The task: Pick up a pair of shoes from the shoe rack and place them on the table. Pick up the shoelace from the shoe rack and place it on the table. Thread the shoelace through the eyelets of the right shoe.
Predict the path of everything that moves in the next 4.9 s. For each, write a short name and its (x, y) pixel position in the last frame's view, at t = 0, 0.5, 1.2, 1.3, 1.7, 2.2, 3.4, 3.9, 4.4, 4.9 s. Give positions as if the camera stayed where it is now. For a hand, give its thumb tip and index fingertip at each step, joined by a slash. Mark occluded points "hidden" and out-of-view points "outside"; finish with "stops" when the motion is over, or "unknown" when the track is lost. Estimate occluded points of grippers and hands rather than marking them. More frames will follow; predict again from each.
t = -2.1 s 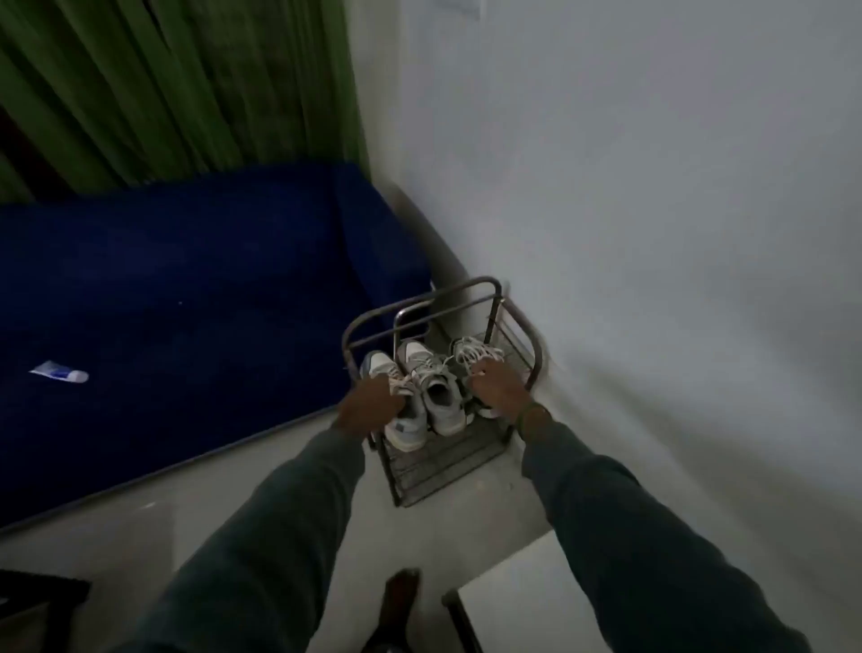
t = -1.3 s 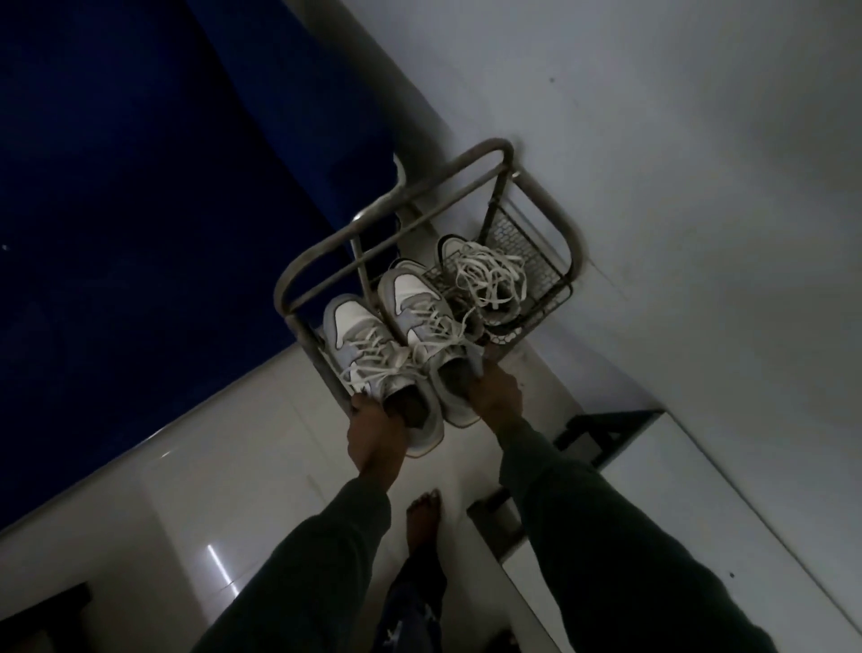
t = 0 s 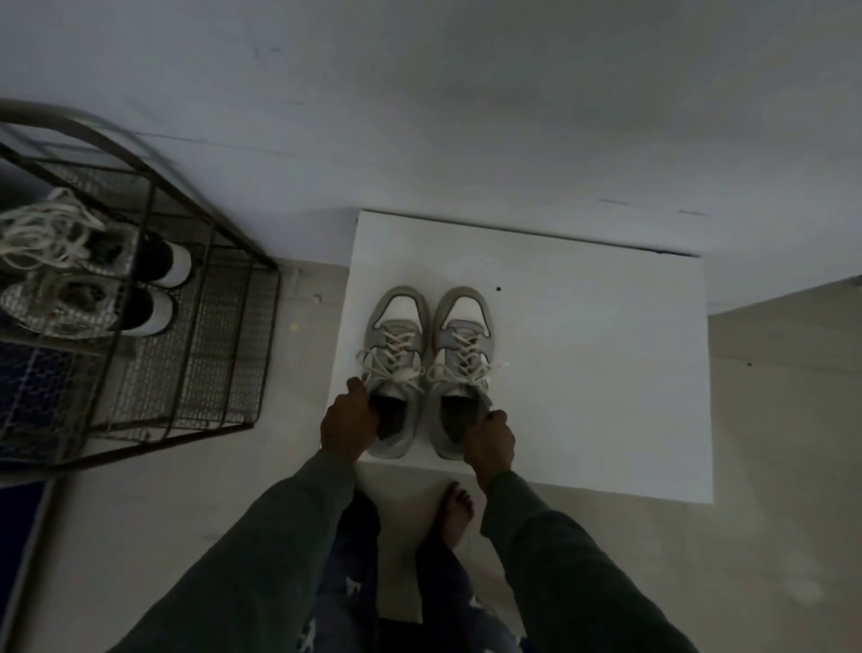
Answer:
grey and white sneaker: (393, 370) (408, 437) stops
grey and white sneaker: (459, 370) (457, 383) (457, 383) (457, 383) (457, 383) (457, 383) (457, 383) (457, 383) (490, 393) (487, 391)
bundle of white shoelaces: (47, 232) (47, 232) (47, 232) (45, 230) (50, 226) (375, 137) (631, 329) (631, 358) stops
white sneaker lace: (462, 359) hidden hidden hidden hidden (469, 363) (469, 363) (469, 363) (507, 359) (525, 376)
left hand: (372, 407)/(360, 396) (311, 360)/(298, 343) (44, 260)/(7, 207) (37, 247)/(16, 216) (57, 239)/(71, 234) (379, 137)/(386, 145) (529, 307)/(525, 280) (465, 410)/(461, 360) (496, 404)/(491, 376) (476, 391)/(473, 359)
right hand: (469, 429)/(478, 423) (391, 346)/(423, 305) (48, 251)/(52, 178) (54, 267)/(62, 185) (41, 244)/(73, 211) (365, 163)/(360, 145) (607, 347)/(643, 334) (511, 401)/(505, 386) (518, 385)/(513, 373) (630, 373)/(632, 375)

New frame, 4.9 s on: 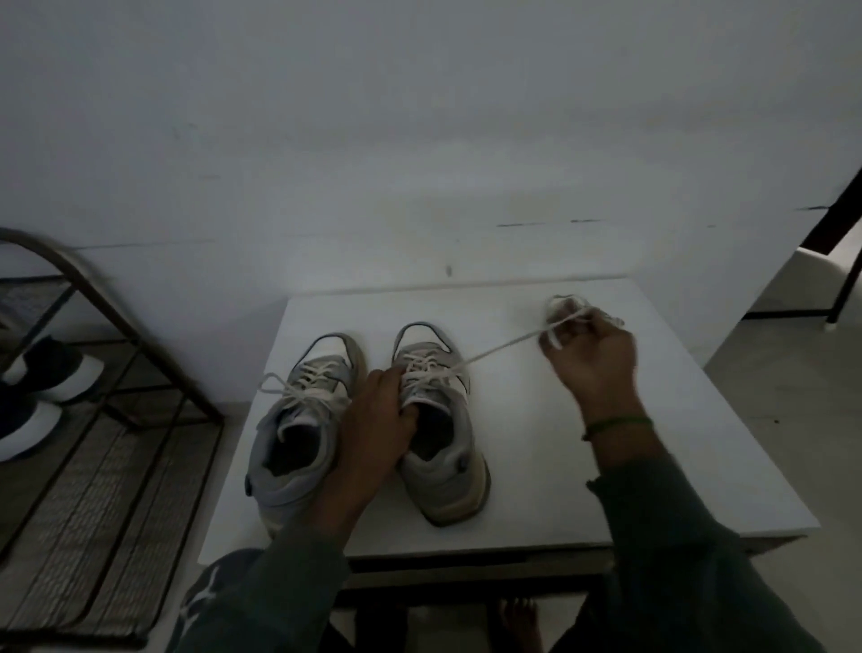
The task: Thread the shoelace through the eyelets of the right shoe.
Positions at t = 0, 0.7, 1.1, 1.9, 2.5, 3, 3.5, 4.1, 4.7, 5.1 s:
grey and white sneaker: (436, 423) (441, 429) (440, 428) (451, 428) (451, 428) (455, 430) (460, 432) stops
white sneaker lace: (465, 364) (436, 383) (440, 381) (446, 379) (443, 376) (447, 373) (462, 382) (437, 382) (468, 380) (431, 377)
left hand: (412, 403)/(406, 375) (434, 389)/(433, 379) (442, 381)/(440, 381) (318, 312)/(318, 319) (420, 371)/(407, 362) (427, 370)/(435, 373) (457, 403)/(455, 393) (396, 362)/(409, 366) (453, 400)/(458, 396) (324, 341)/(333, 343)
right hand: (573, 309)/(575, 308) (444, 383)/(447, 383) (447, 387)/(455, 385) (573, 312)/(569, 313) (478, 363)/(500, 382) (475, 398)/(489, 398) (477, 402)/(491, 402) (473, 402)/(491, 403) (474, 401)/(489, 399) (479, 402)/(487, 388)

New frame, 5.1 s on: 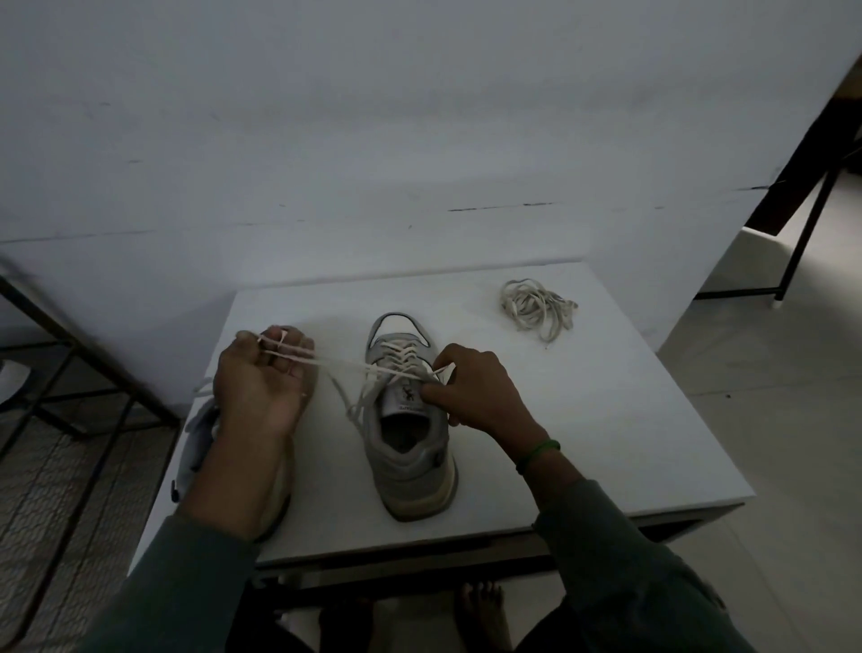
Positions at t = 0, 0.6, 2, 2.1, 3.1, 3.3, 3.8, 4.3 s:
white sneaker lace: (374, 366) (408, 362) (400, 354) (392, 359) (388, 361) (418, 356) (416, 356) (386, 360)
left hand: (258, 332)/(265, 334) (397, 366)/(395, 376) (382, 374)/(363, 401) (383, 374)/(361, 403) (382, 374)/(367, 399) (382, 373)/(369, 399) (405, 390)/(404, 364) (354, 348)/(365, 354)
right hand: (421, 389)/(433, 374) (421, 388)/(433, 370) (419, 366)/(413, 345) (397, 386)/(397, 370) (400, 364)/(395, 366) (498, 301)/(489, 302) (440, 346)/(462, 368) (419, 380)/(432, 351)

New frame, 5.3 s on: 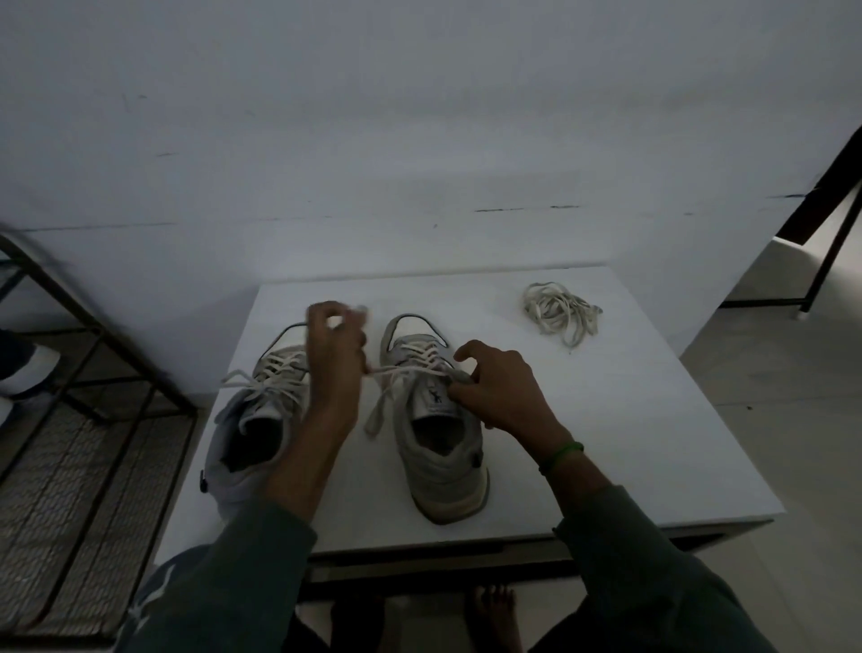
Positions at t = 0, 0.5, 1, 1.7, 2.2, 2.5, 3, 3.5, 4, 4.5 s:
white sneaker lace: (404, 368) (428, 358) (403, 367) (435, 359) (423, 363) (449, 356) (428, 362) (423, 363) (461, 367) (443, 361)
left hand: (358, 308)/(350, 318) (419, 360)/(416, 363) (362, 333)/(354, 340) (417, 368)/(412, 379) (423, 369)/(418, 369) (422, 369)/(418, 371) (424, 375)/(418, 384) (426, 378)/(420, 384) (417, 381)/(416, 377) (435, 373)/(428, 356)
right hand: (449, 383)/(455, 355) (447, 383)/(457, 357) (440, 384)/(434, 347) (458, 357)/(449, 365) (424, 381)/(429, 376) (492, 329)/(483, 328) (439, 367)/(435, 365) (431, 379)/(429, 375) (590, 303)/(579, 310) (459, 348)/(472, 357)

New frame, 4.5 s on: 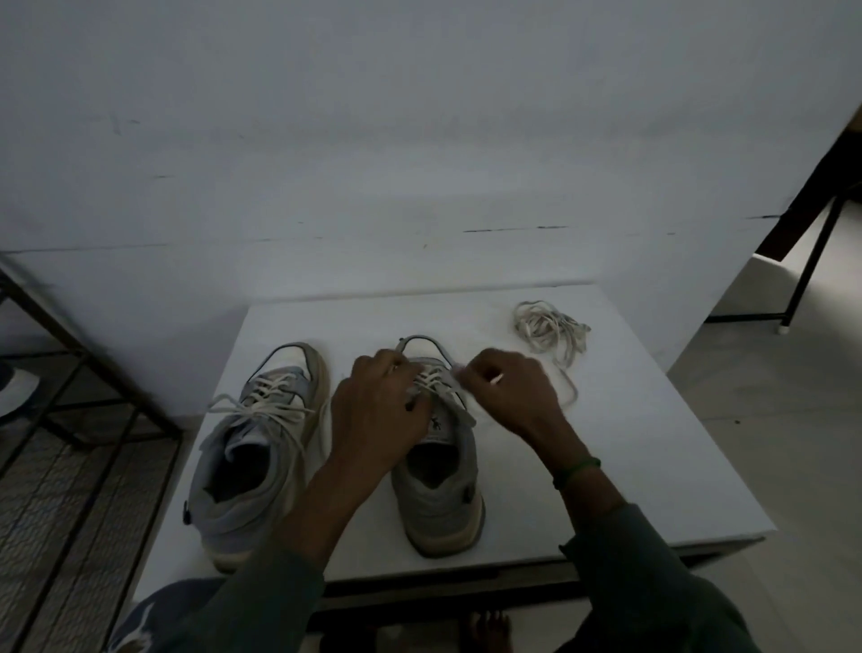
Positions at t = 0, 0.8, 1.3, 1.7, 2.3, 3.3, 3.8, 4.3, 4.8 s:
white sneaker lace: (434, 382) (440, 390) (405, 381) (443, 387) (392, 398) (420, 381) (461, 386) (421, 385) (442, 378)
left hand: (426, 395)/(419, 377) (438, 400)/(433, 394) (332, 352)/(342, 348) (438, 399)/(440, 386) (309, 345)/(319, 350) (420, 411)/(415, 395) (428, 411)/(422, 391) (419, 410)/(416, 390) (426, 410)/(413, 396)
right hand: (450, 369)/(463, 378) (455, 407)/(464, 407) (456, 400)/(467, 400) (444, 407)/(461, 384) (449, 408)/(459, 371) (430, 392)/(434, 378) (536, 341)/(527, 340) (425, 396)/(423, 389) (484, 342)/(470, 360)

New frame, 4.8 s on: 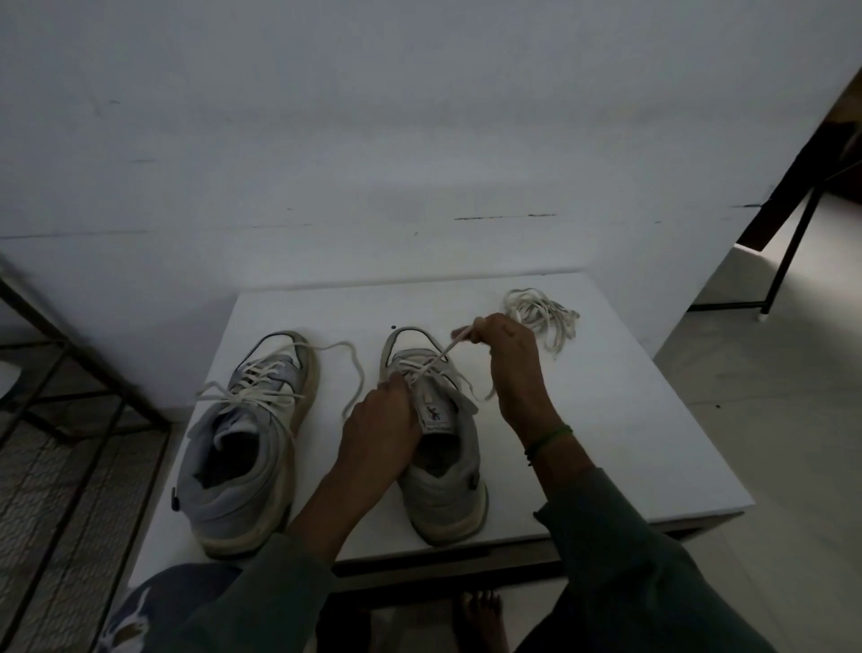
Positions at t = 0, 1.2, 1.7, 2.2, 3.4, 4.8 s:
white sneaker lace: (435, 362) (458, 377) (445, 377) (420, 365) (434, 368) (403, 368)
left hand: (420, 394)/(407, 381) (413, 393)/(397, 362) (435, 360)/(430, 352) (387, 362)/(380, 358) (428, 372)/(426, 369) (405, 387)/(399, 367)
right hand: (477, 326)/(463, 344) (529, 303)/(519, 298) (447, 405)/(458, 380) (462, 378)/(476, 383) (451, 381)/(466, 383) (413, 384)/(414, 366)

